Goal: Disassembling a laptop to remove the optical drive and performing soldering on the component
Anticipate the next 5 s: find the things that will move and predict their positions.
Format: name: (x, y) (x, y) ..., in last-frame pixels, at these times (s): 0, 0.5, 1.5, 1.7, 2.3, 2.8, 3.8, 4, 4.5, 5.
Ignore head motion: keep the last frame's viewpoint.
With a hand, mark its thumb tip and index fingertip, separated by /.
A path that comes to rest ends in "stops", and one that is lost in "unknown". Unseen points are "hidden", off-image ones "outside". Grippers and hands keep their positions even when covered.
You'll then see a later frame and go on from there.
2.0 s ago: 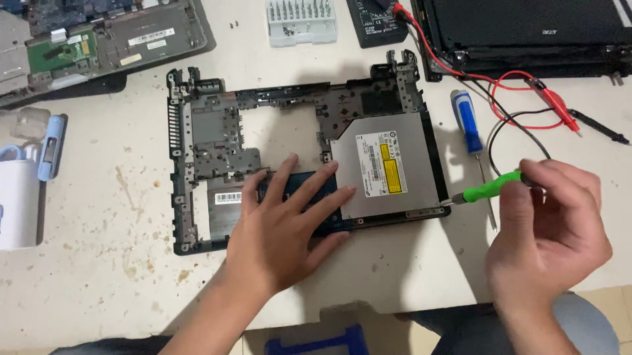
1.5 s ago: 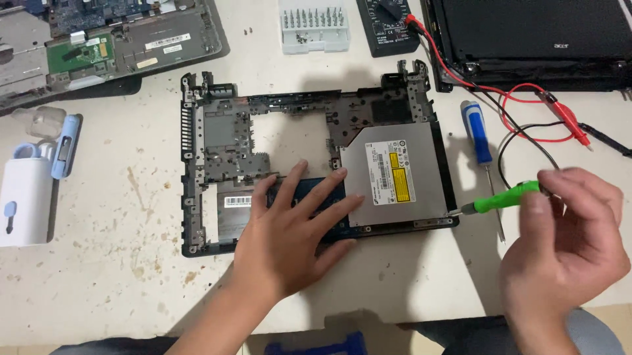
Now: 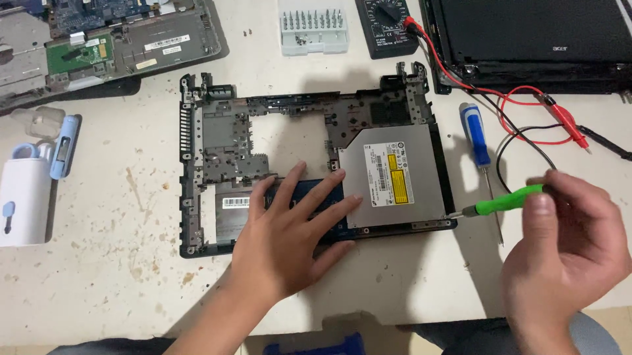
green screwdriver: (500, 203) (498, 204) (501, 203) (499, 203) (498, 201) (471, 205) (405, 257) (409, 256) (407, 265) (480, 138)
left hand: (353, 238)/(357, 199) (354, 239)/(357, 198) (354, 238)/(358, 197) (354, 239)/(357, 197) (353, 238)/(358, 198) (363, 241)/(351, 208) (366, 239)/(358, 257) (366, 242)/(360, 261) (371, 249)/(364, 255) (336, 222)/(328, 219)
right hand: (543, 192)/(557, 176) (527, 193)/(547, 175) (546, 201)/(558, 177) (530, 193)/(551, 178) (549, 188)/(563, 165) (533, 190)/(549, 168) (375, 256)/(367, 243) (375, 254)/(367, 250) (377, 261)/(369, 258) (461, 146)/(473, 149)

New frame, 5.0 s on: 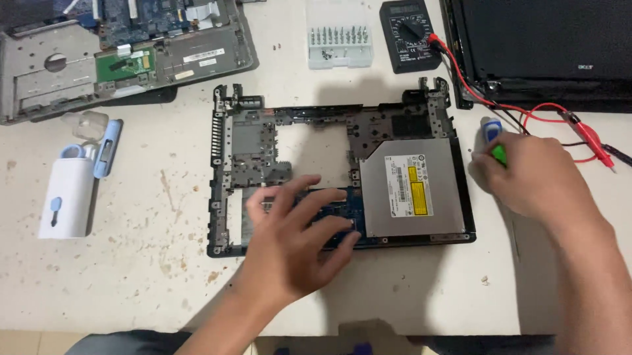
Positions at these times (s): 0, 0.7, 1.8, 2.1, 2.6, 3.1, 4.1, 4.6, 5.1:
green screwdriver: (500, 155) (526, 150) (417, 141) (413, 142) (393, 141) (397, 140) (377, 144) stops
left hand: (355, 231)/(348, 228) (327, 208)/(326, 216) (372, 247)/(367, 192) (374, 245)/(366, 192) (374, 245)/(366, 192) (373, 244)/(367, 191) (372, 248)/(366, 194) stops
right hand: (481, 162)/(492, 165) (495, 158)/(505, 139) (389, 141)/(404, 139) (387, 143)/(404, 139) (365, 153)/(376, 136) (371, 157)/(379, 126) (382, 130)/(383, 118) (375, 129)/(380, 120) (390, 131)/(384, 125)

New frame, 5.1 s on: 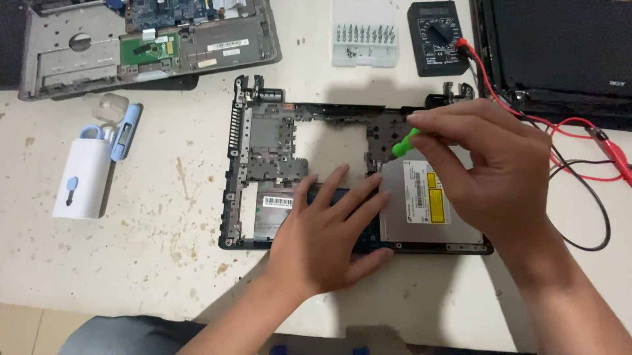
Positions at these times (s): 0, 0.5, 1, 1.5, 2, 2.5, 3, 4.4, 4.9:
green screwdriver: (405, 145) (403, 146) (401, 148) (403, 147) (415, 132) hidden hidden (418, 142) (405, 140)
right hand: (419, 128)/(414, 121) (414, 124)/(417, 109) (407, 129)/(420, 125) (410, 133)/(420, 132) (442, 110)/(432, 104) (380, 130)/(418, 121) (424, 142)/(414, 152) (435, 131)/(454, 94) (422, 134)/(422, 115)

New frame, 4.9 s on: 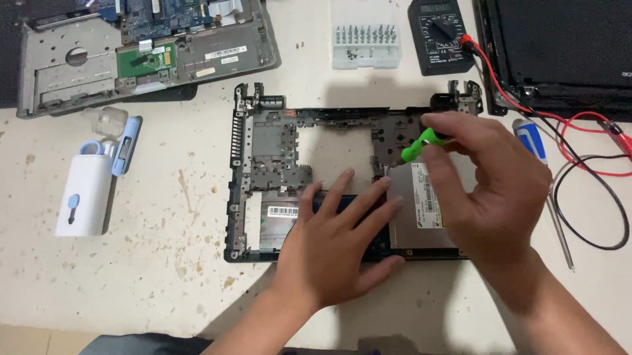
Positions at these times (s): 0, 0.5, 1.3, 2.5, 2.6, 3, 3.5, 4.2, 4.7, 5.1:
green screwdriver: (416, 147) (418, 150) (420, 149) (418, 149) (421, 150) (418, 150) (422, 148) (418, 151) (418, 149) (448, 132)
right hand: (433, 141)/(433, 121) (431, 137)/(442, 120) (454, 137)/(441, 121) (438, 137)/(441, 119) (448, 139)/(442, 120) (430, 136)/(439, 124) (450, 140)/(442, 115) (414, 154)/(425, 131) (398, 163)/(435, 122) (428, 140)/(498, 75)

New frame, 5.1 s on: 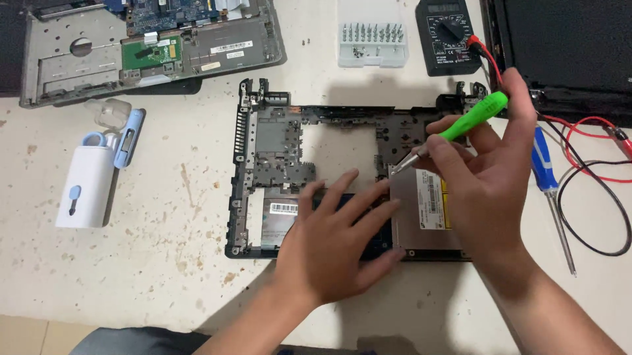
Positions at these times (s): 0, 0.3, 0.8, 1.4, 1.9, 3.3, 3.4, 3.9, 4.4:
green screwdriver: (454, 131) (427, 149) (463, 156) (402, 219) (446, 202) (510, 166) (503, 168) stops
black laptop bottom chassis: (364, 180) (364, 180) (364, 180) (364, 180) (364, 180) (345, 182) (340, 185) (344, 181) (344, 181)
left hand: (400, 248)/(396, 205) (388, 213)/(376, 185) (373, 205)/(361, 214) (384, 247)/(389, 224) (363, 236)/(367, 183) (216, 173)/(209, 175) (208, 174)/(200, 179) (353, 246)/(339, 182) (356, 243)/(343, 182)
right hand: (434, 139)/(507, 75) (409, 162)/(465, 97) (425, 172)/(444, 159) (381, 243)/(390, 248) (421, 226)/(428, 236) (484, 178)/(498, 201) (476, 176)/(484, 199) (473, 174)/(487, 189) (475, 181)/(498, 190)

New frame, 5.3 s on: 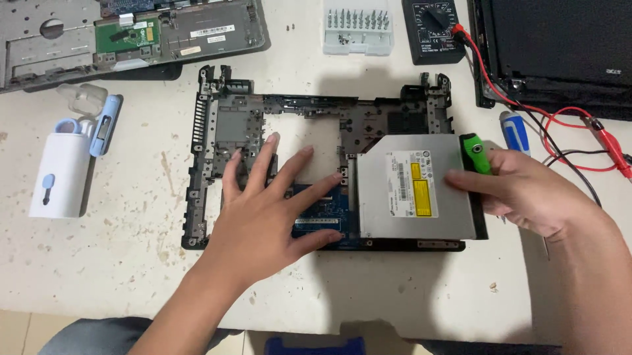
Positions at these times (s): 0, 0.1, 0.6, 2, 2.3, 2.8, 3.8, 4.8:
green screwdriver: (479, 160) (485, 156) (556, 163) (526, 136) (514, 187) (529, 158) (537, 171) (537, 171)
silver optical drive: (420, 187) (425, 184) (435, 134) (336, 147) (334, 146) (336, 150) (344, 174) (348, 223)
blue and silver screwdriver: (516, 138) (516, 138) (516, 138) (516, 138) (516, 138) (544, 145) (555, 161) (555, 161)
left hand: (339, 234)/(338, 180) (339, 234)/(336, 180) (285, 169)/(327, 164) (299, 181)/(307, 171) (297, 181)/(305, 166) (297, 182)/(307, 171) (321, 195)/(318, 192) (325, 219)/(315, 202)
right hand: (447, 178)/(472, 183) (455, 175)/(484, 180) (475, 146)/(499, 147) (523, 151)/(517, 156) (509, 194)/(513, 191) (517, 169)/(534, 166) (398, 181)/(401, 169) (412, 201)/(410, 191)

